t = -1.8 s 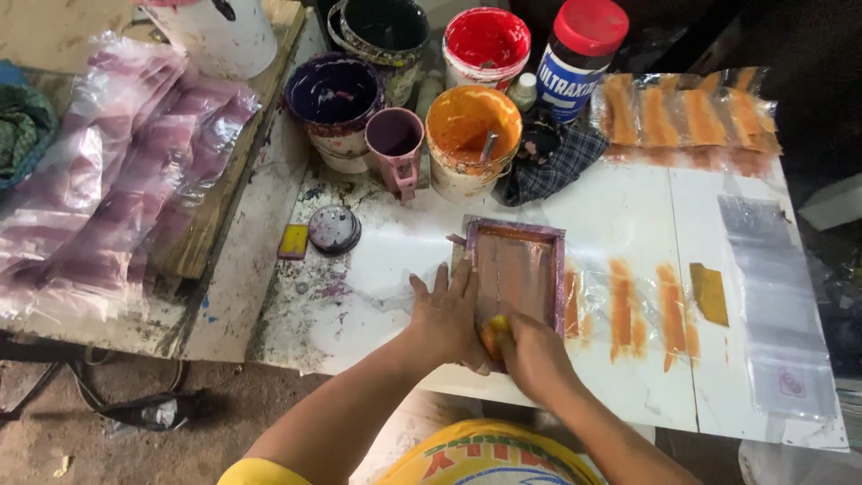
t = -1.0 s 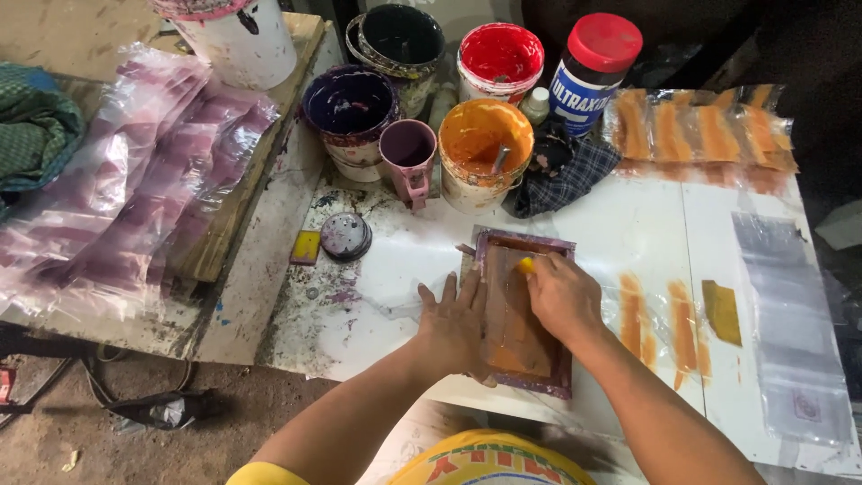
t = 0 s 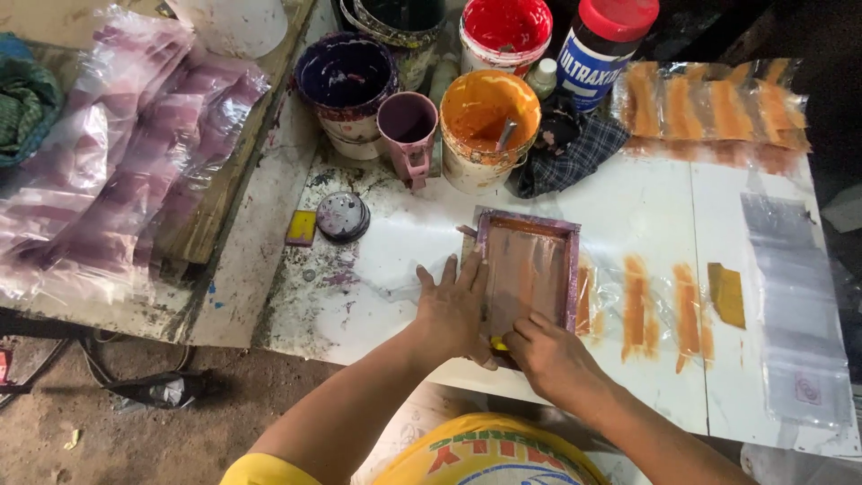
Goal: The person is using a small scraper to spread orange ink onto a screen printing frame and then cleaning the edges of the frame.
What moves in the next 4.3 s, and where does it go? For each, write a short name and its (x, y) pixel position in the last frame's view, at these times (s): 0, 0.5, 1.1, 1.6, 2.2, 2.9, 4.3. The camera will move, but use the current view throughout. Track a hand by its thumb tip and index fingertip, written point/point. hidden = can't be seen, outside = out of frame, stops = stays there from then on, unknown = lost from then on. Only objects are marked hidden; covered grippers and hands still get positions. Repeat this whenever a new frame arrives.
small yellow scraper: (500, 342) (551, 242) (524, 241) (519, 237) (509, 336) (524, 256) (511, 340)
right hand: (511, 344)/(507, 345) (556, 247)/(556, 249) (531, 249)/(538, 250) (531, 239)/(534, 249) (510, 342)/(518, 349) (524, 263)/(531, 266) (529, 344)/(519, 344)

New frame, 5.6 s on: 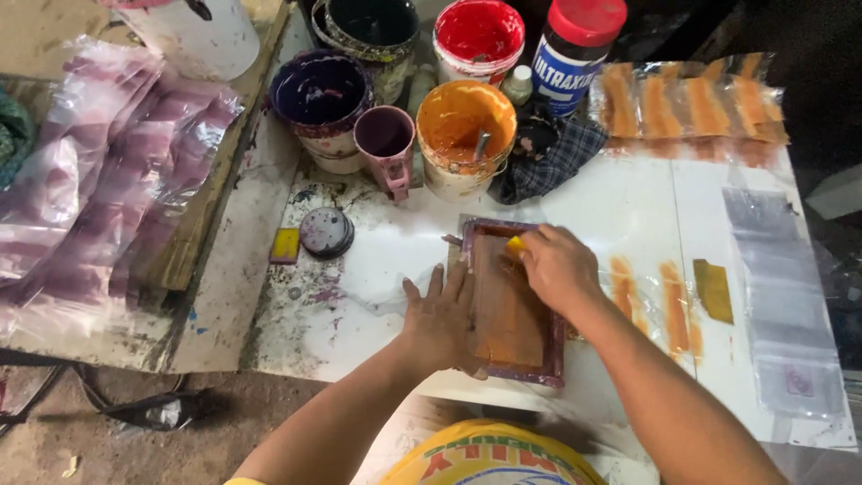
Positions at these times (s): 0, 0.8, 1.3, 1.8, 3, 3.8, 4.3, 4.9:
small yellow scraper: (516, 245) (498, 352) (523, 247) (518, 243) (517, 344) (514, 249) (521, 247) (514, 293)
right hand: (522, 255)/(526, 253) (516, 356)/(506, 355) (528, 257)/(531, 253) (520, 257)/(525, 257) (522, 331)/(526, 339) (521, 253)/(529, 253) (529, 259)/(533, 257) (524, 302)/(528, 304)

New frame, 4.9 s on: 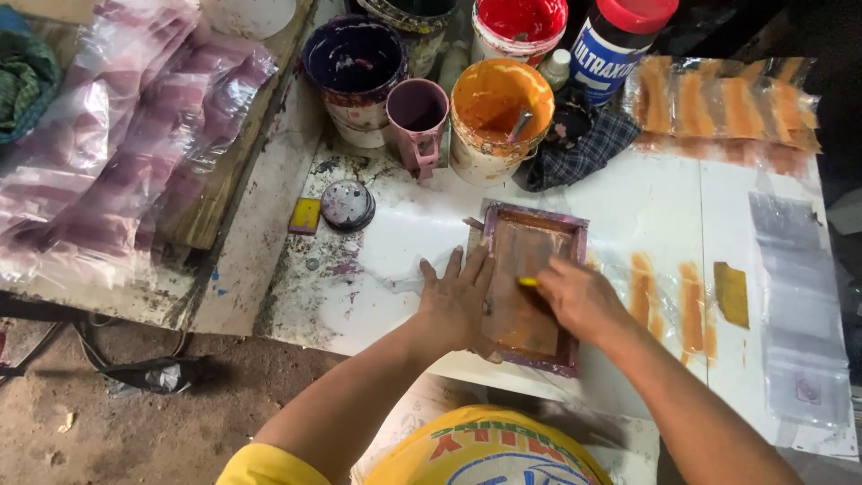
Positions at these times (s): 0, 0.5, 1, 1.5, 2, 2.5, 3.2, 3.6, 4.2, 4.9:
small yellow scraper: (529, 282) (511, 303) (537, 225) (532, 227) (530, 241) (528, 322) (550, 234) (532, 240) (526, 236) (527, 248)
right hand: (540, 290)/(542, 293) (516, 309)/(515, 307) (545, 235)/(550, 234) (539, 235)/(550, 243) (541, 245)/(549, 252) (541, 332)/(545, 331) (552, 244)/(555, 244) (542, 245)/(548, 244) (535, 244)/(541, 245) (540, 256)/(545, 260)

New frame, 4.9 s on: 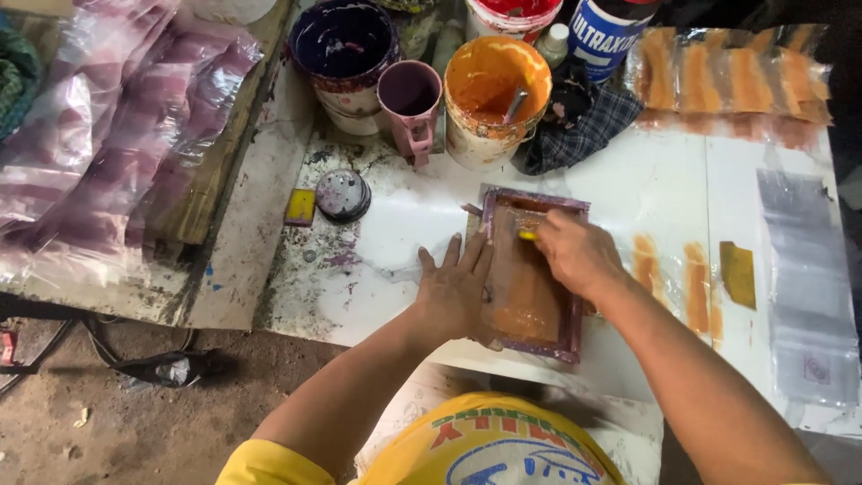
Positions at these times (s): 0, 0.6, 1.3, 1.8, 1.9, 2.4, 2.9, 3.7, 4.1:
small yellow scraper: (528, 234) (517, 302) (529, 231) (510, 212) (508, 225) (503, 327) (554, 306) (530, 225) (522, 292)
left hand: (503, 347)/(489, 250) (499, 346)/(491, 248) (504, 349)/(489, 251) (494, 334)/(489, 240) (486, 320)/(492, 238) (498, 351)/(489, 250) stops
right hand: (541, 242)/(546, 247) (535, 312)/(528, 310) (536, 239)/(544, 238) (517, 221)/(523, 220) (513, 236)/(520, 236) (513, 322)/(529, 328) (567, 295)/(567, 301) (539, 229)/(548, 230) (536, 297)/(542, 301)

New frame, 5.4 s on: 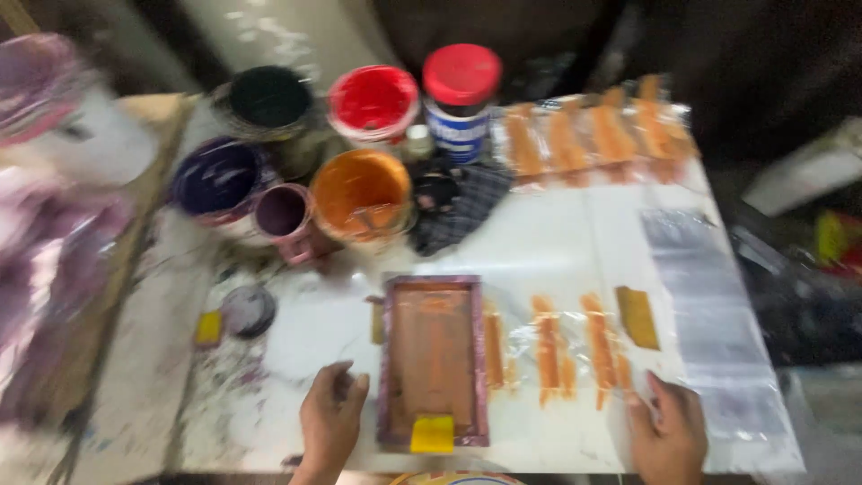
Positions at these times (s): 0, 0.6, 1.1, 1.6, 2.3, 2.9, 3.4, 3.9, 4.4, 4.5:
purple-edged screen printing frame: (434, 361) (432, 363) (427, 361) (432, 363) (322, 376) (277, 353) (262, 337) stops
left hand: (363, 380)/(350, 367) (392, 375)/(374, 385) (387, 372)/(373, 381) (393, 370)/(376, 380) (271, 394)/(268, 402) (224, 375)/(220, 387) (385, 362)/(372, 339) (403, 320)/(388, 304) (404, 323)/(404, 332) (405, 323)/(402, 335)
right hand: (637, 395)/(651, 375) (619, 399)/(638, 372) (614, 402)/(630, 372) (614, 387)/(625, 359) (618, 377)/(626, 352) (620, 373)/(627, 354) (622, 372)/(630, 350) (616, 379)/(618, 353) (614, 371)/(619, 350) (615, 371)/(621, 349)

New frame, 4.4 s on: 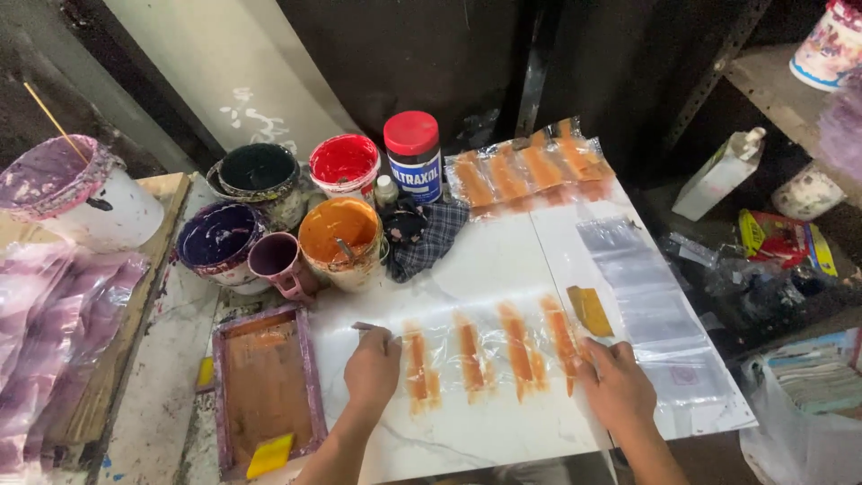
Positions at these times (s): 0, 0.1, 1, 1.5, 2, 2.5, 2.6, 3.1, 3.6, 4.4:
clear plastic sheet with orange stripes: (492, 352) (491, 352) (492, 356) (543, 273) (543, 165) (540, 163) (539, 159) (532, 156) stops
left hand: (391, 343)/(391, 352) (391, 344)/(389, 355) (387, 346)/(385, 352) (441, 261)/(440, 267) (448, 182)/(456, 168) (461, 167)/(465, 169) (457, 167)/(462, 169) (482, 175)/(487, 170) (491, 175)/(490, 182) (491, 180)/(489, 186)
right hand: (582, 363)/(585, 345) (582, 362)/(586, 344) (595, 336)/(582, 334) (638, 251)/(639, 251) (634, 150)/(631, 146) (603, 136)/(599, 137) (602, 136)/(597, 137) (581, 163)/(566, 157) (566, 158)/(561, 165) (561, 173)/(557, 174)

